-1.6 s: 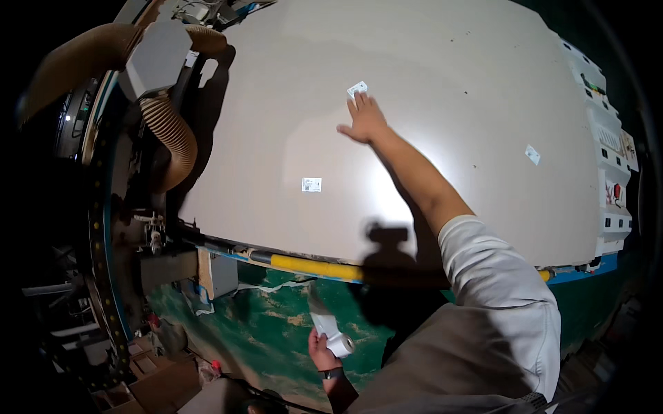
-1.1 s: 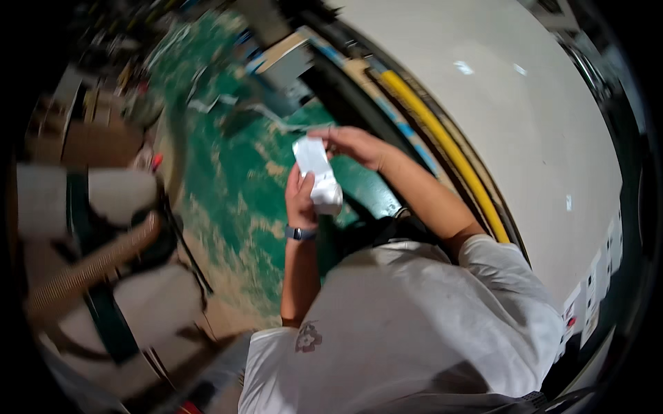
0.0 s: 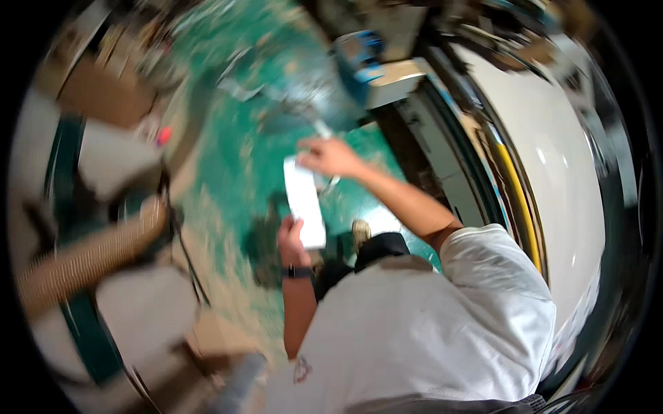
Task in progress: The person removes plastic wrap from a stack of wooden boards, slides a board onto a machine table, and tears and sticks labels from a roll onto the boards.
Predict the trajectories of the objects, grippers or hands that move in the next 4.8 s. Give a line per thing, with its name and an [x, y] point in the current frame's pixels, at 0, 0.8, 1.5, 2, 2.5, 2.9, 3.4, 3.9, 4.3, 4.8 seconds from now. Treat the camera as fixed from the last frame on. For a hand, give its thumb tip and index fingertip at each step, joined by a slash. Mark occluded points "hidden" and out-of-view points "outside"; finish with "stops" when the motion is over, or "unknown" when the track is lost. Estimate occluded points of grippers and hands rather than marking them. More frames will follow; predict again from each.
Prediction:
roll of white labels: [311, 230] [457, 286] [571, 232] [571, 241] [571, 241] [572, 237] [526, 250] [407, 264] [312, 165] [215, 97]
white label sticker: hidden [484, 290] [578, 277] [599, 204] [599, 217] [600, 218] [600, 218] hidden hidden hidden
left hand: [301, 221]/[301, 215] [467, 278]/[469, 276] [573, 231]/[571, 228] [571, 244]/[572, 234] [571, 247]/[572, 233] [572, 244]/[573, 238] [528, 247]/[525, 237] [413, 269]/[398, 233] [306, 175]/[291, 142] [214, 100]/[217, 88]
right hand: [302, 161]/[300, 150] [476, 289]/[478, 286] [575, 277]/[571, 275] [596, 201]/[592, 200] [597, 214]/[600, 217] [587, 226]/[591, 225] [528, 272]/[530, 264] [451, 259]/[451, 250] [389, 231]/[394, 230] [213, 74]/[210, 70]

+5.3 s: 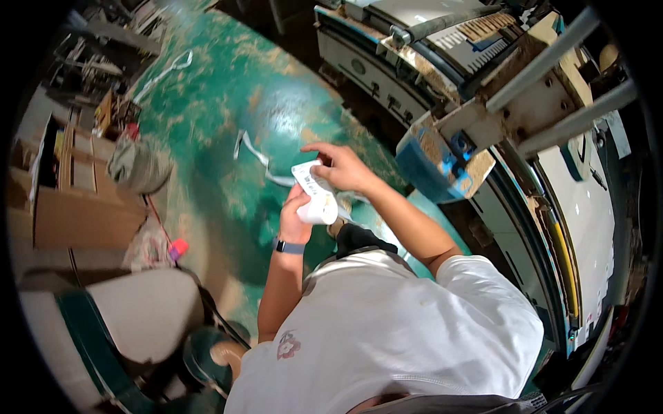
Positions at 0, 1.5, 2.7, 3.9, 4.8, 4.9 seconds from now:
roll of white labels: [319, 207] outside outside outside outside outside
white label sticker: [308, 174] outside outside outside outside hidden
left hand: [307, 194]/[312, 176] outside outside outside outside outside
right hand: [315, 172]/[305, 153] outside outside outside [313, 19]/[320, 24] outside

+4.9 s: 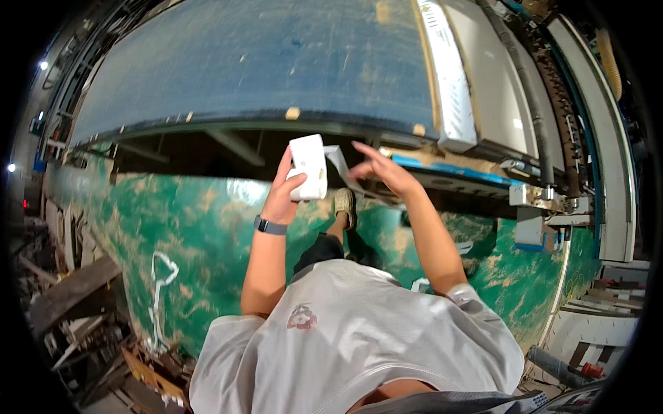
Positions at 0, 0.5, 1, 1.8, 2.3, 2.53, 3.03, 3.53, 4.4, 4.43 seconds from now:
roll of white labels: [309, 178] [206, 301] [144, 327] [102, 249] [91, 205] [87, 185] [93, 152] [95, 138] [105, 125] [105, 125]
left hand: [302, 177]/[295, 149] [203, 301]/[199, 275] [146, 324]/[141, 307] [99, 249]/[102, 236] [90, 203]/[95, 193] [88, 184]/[95, 176] [97, 150]/[102, 144] [99, 135]/[104, 130] [104, 119]/[110, 113] [104, 119]/[111, 113]
right hand: [373, 162]/[356, 147] [170, 232]/[163, 236] [100, 284]/[106, 286] [76, 196]/[78, 207] [76, 155]/[79, 163] [80, 129]/[82, 134] [96, 89]/[96, 94] [103, 97]/[103, 82] [111, 98]/[118, 81] [112, 98]/[119, 79]

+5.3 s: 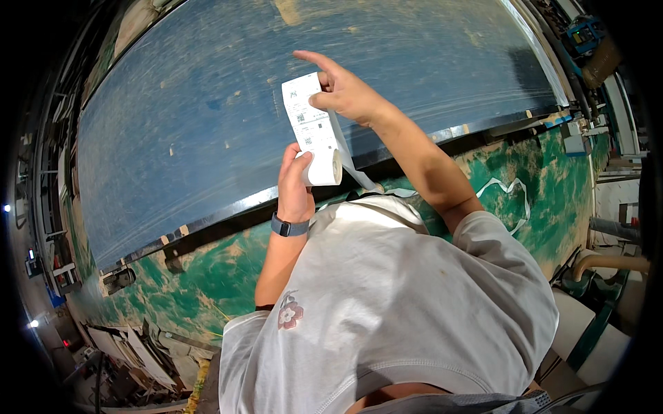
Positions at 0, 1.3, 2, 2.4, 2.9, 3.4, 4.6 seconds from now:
left hand: [308, 155]/[313, 143] [300, 157]/[304, 143] [299, 158]/[305, 144] [298, 164]/[303, 146] stops
right hand: [313, 103]/[298, 59] [312, 112]/[297, 75] [314, 113]/[302, 70] [315, 116]/[300, 73] [319, 125]/[296, 81] [317, 112]/[299, 76] [324, 128]/[304, 78]

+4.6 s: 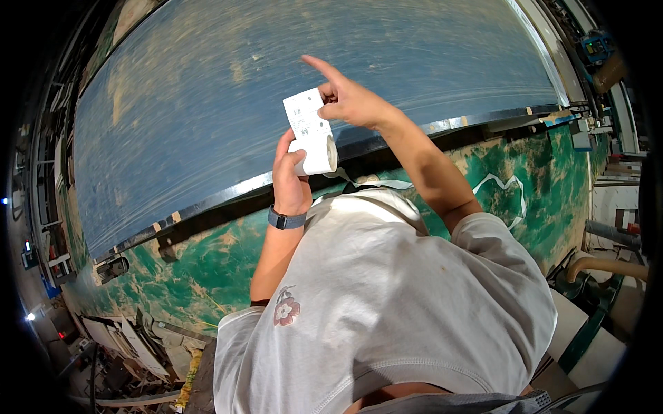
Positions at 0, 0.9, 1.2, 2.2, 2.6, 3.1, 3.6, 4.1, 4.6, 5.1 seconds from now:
roll of white labels: [315, 154] [315, 165] [316, 166] [319, 162] [320, 161] [256, 166] [258, 182] [362, 159] [368, 137] [369, 144]
left hand: [299, 152]/[300, 126] [298, 157]/[303, 136] [300, 157]/[306, 136] [304, 154]/[310, 134] [305, 154]/[310, 135] [260, 167]/[253, 150] [268, 185]/[266, 173] [359, 158]/[364, 144] [372, 145]/[370, 118] [297, 186]/[280, 175]
right hand: [324, 116]/[305, 64] [322, 88]/[316, 41] [324, 83]/[320, 36] [331, 83]/[319, 38] [330, 83]/[318, 39] [373, 119]/[361, 90] [383, 196]/[378, 184] [389, 224]/[390, 211] [410, 284]/[410, 281] [418, 233]/[417, 227]

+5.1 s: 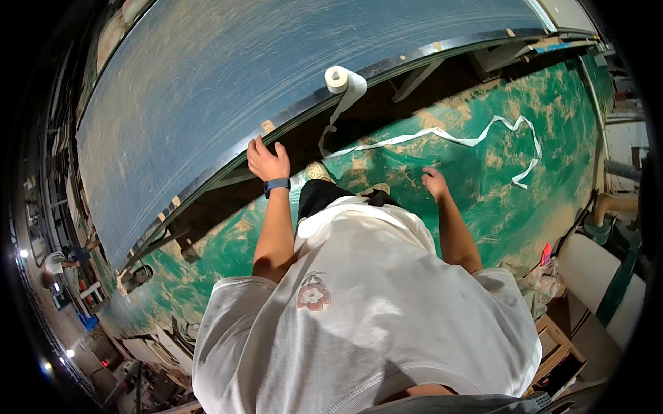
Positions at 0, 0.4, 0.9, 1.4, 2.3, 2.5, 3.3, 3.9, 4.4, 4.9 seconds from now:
left hand: [280, 140]/[262, 133] [286, 139]/[264, 125] [289, 137]/[268, 122] [290, 137]/[270, 121] [288, 137]/[267, 122] [288, 137]/[266, 122] [295, 137]/[276, 117] [292, 135]/[269, 119] [292, 137]/[272, 118] [290, 138]/[266, 120]
right hand: [425, 178]/[423, 172] [400, 166]/[401, 159] [407, 177]/[408, 168] [406, 181]/[408, 173] [409, 183]/[410, 176] stops

